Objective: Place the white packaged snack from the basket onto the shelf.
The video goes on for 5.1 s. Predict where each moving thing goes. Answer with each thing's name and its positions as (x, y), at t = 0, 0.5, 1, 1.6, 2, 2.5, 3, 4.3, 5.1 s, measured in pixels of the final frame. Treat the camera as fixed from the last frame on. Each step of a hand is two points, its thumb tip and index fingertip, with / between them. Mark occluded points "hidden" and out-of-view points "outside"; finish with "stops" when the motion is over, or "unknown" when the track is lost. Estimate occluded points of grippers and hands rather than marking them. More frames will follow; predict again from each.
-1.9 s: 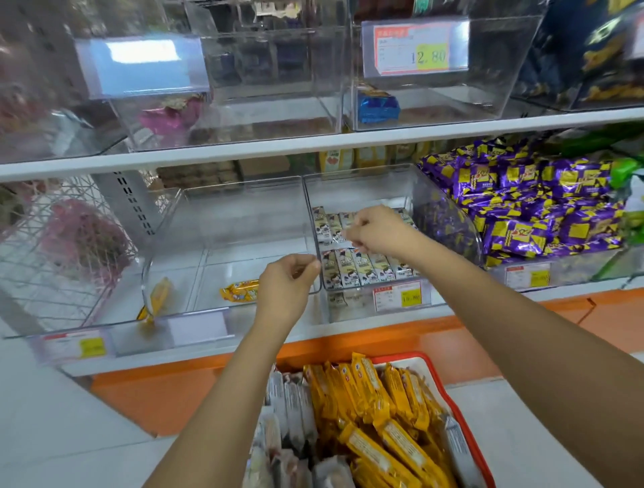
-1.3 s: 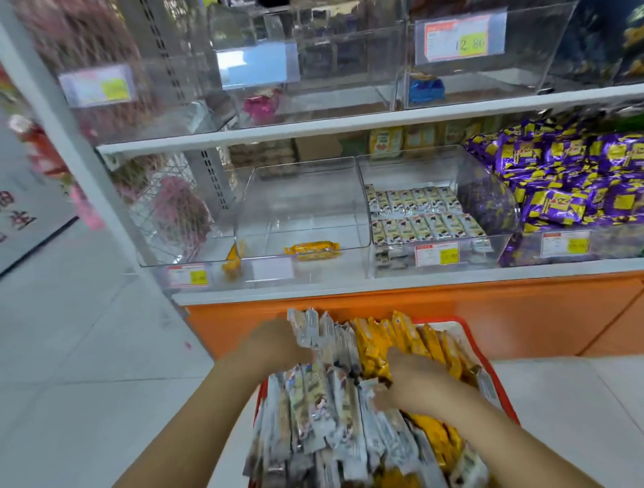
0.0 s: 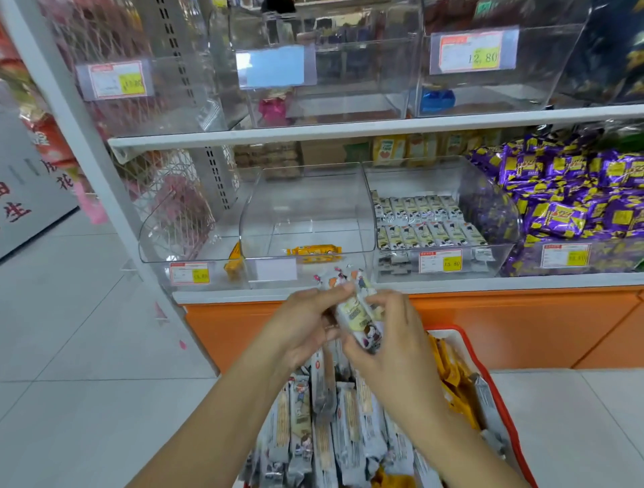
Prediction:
white snack packets, first bunch: (356, 310) (411, 203) (384, 204) stops
white snack packets, second bunch: hidden hidden hidden hidden (313, 356) (317, 365) (323, 347) (345, 256) (381, 223)
left hand: (357, 289)/(362, 293) (337, 261)/(340, 240) (337, 254)/(346, 236) (295, 300)/(277, 317) (286, 398)/(264, 418) (291, 409)/(255, 411) (292, 394)/(263, 402) (337, 271)/(348, 268) (364, 260)/(384, 265)
right hand: (341, 333)/(364, 305) (407, 210)/(425, 200) (387, 196)/(388, 197) (369, 218)/(377, 222) (309, 369)/(332, 329) (308, 374)/(335, 340) (330, 337)/(320, 337) (358, 263)/(354, 255) (380, 247)/(361, 224)

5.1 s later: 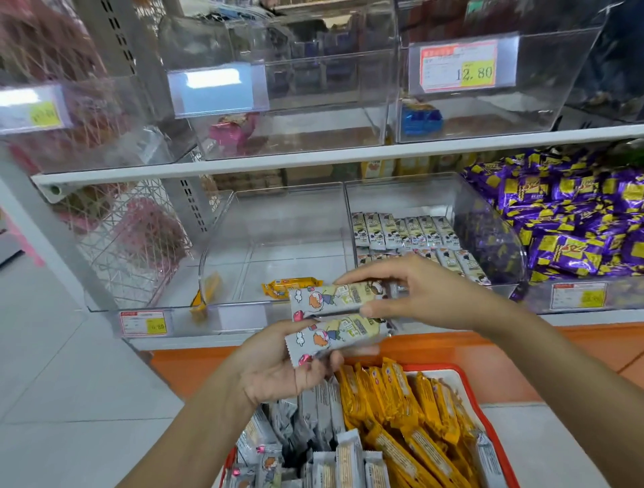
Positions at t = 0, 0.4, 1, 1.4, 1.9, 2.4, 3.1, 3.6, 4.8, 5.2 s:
white snack packets, second bunch: (337, 318) (341, 283) (408, 223) (397, 226) stops
white snack packets, third bunch: hidden hidden hidden hidden hidden (284, 390) (250, 392) (297, 369) (417, 299) (441, 279)
right hand: (354, 308)/(331, 278) (353, 315)/(332, 255) (399, 229)/(427, 216) (389, 255)/(408, 207) (393, 250)/(408, 201) (288, 398)/(290, 374) (265, 394)/(254, 365) (304, 402)/(289, 353) (448, 304)/(437, 294) (436, 298)/(445, 265)

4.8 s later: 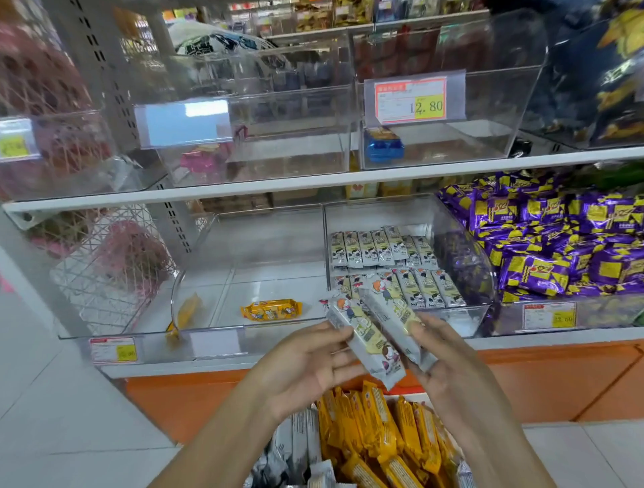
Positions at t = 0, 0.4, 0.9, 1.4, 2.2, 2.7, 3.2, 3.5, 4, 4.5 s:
white snack packets, third bunch: (380, 324) (402, 304) (422, 226) (409, 241) (416, 243) stops
white snack packets, fourth bunch: hidden hidden hidden hidden hidden (266, 399) (259, 399) (249, 398) (306, 359) (354, 305)
left hand: (360, 338)/(374, 324) (386, 305)/(400, 303) (336, 250)/(324, 229) (335, 262)/(331, 242) (234, 431)/(233, 421) (193, 478)/(209, 473) (210, 439)/(218, 434) (233, 389)/(247, 404) (274, 358)/(302, 353) (340, 306)/(355, 295)
right hand: (410, 329)/(402, 318) (396, 323)/(411, 288) (420, 230)/(428, 208) (405, 240)/(410, 228) (277, 393)/(297, 382) (237, 412)/(291, 386) (237, 418)/(273, 408) (212, 436)/(252, 377) (311, 353)/(318, 326) (342, 326)/(361, 299)

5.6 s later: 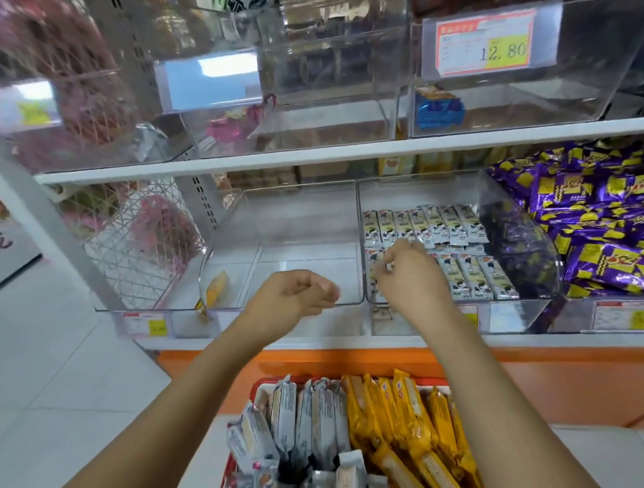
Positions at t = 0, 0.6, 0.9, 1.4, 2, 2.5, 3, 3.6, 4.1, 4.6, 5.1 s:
white snack packets, fifth bunch: hidden hidden (263, 428) (271, 404) (317, 393) (357, 386) (399, 335) (423, 328) (457, 237) (426, 272) (423, 271)
left hand: (328, 287)/(335, 293) (222, 445)/(220, 451) (222, 453)/(240, 445) (243, 432)/(243, 434) (271, 374)/(288, 432) (354, 368)/(389, 369) (387, 346)/(400, 317) (429, 292)/(425, 318) (356, 227)/(360, 225) (375, 267)/(377, 261) (317, 293)/(311, 316)
right hand: (380, 260)/(387, 257) (240, 442)/(271, 366) (244, 452)/(272, 371) (242, 410)/(276, 357) (291, 395)/(327, 341) (316, 445)/(340, 359) (430, 376)/(433, 312) (449, 336)/(426, 261) (446, 267)/(475, 226) (410, 254)/(449, 254) (381, 272)/(407, 288)

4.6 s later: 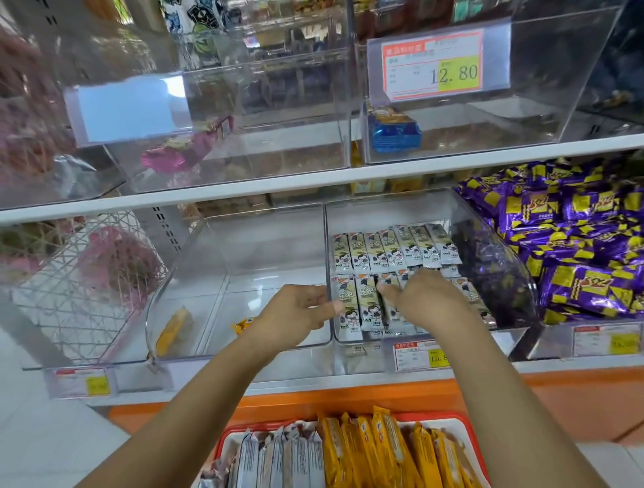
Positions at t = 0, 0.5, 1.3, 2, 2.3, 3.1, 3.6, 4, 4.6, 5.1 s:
white snack packets, sixth bunch: hidden hidden (268, 468) outside (286, 484) (440, 403) (444, 287) (437, 290) (446, 298) (446, 298)
left hand: (342, 301)/(346, 293) (275, 340)/(271, 365) outside (217, 462)/(235, 434) (265, 447)/(275, 388) (419, 359)/(411, 355) (433, 271)/(415, 285) (335, 293)/(328, 297) (274, 357)/(263, 391) outside
right hand: (381, 282)/(422, 278) (345, 311)/(374, 330) (254, 479)/(292, 425) (232, 473)/(228, 459) (276, 485)/(251, 434) (456, 364)/(460, 380) (430, 320)/(450, 267) (424, 286)/(453, 261) (380, 333)/(391, 335) outside

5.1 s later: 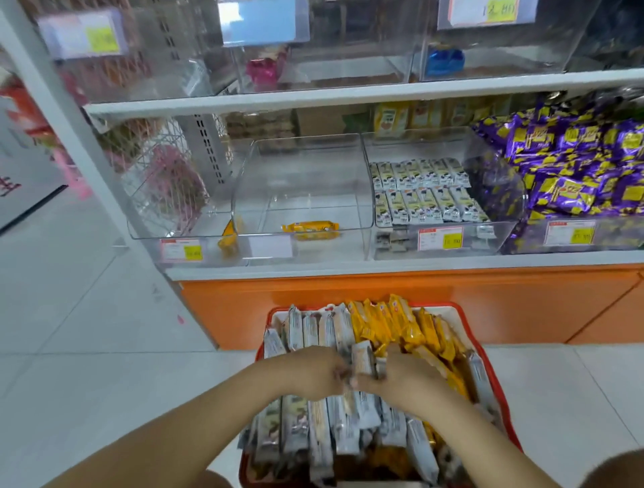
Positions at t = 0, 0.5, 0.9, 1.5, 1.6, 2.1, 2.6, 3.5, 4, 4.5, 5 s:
white snack packet with cartoon print: hidden (352, 352) (382, 273) (453, 201) (445, 194) (428, 180) (423, 167) (375, 157) (373, 167) stops
white snack packet with cartoon print: hidden (367, 355) (401, 289) (518, 208) (518, 195) (482, 187) (481, 192) (479, 202) stops
left hand: (347, 380)/(334, 392) (350, 359)/(344, 375) (387, 255)/(382, 277) (439, 193)/(457, 198) (431, 186)/(455, 187) (429, 175)/(431, 177) (420, 162)/(424, 166) (347, 205)/(351, 221) (261, 342)/(252, 331) (258, 367)/(264, 356) (260, 336)/(255, 344)
right hand: (348, 377)/(388, 341) (347, 379)/(371, 345) (390, 267)/(392, 244) (503, 174)/(492, 213) (504, 164)/(513, 199) (490, 189)/(487, 167) (417, 171)/(422, 168) (376, 160)/(381, 165) (288, 318)/(309, 315) (278, 322)/(299, 321) (277, 305)/(295, 292)

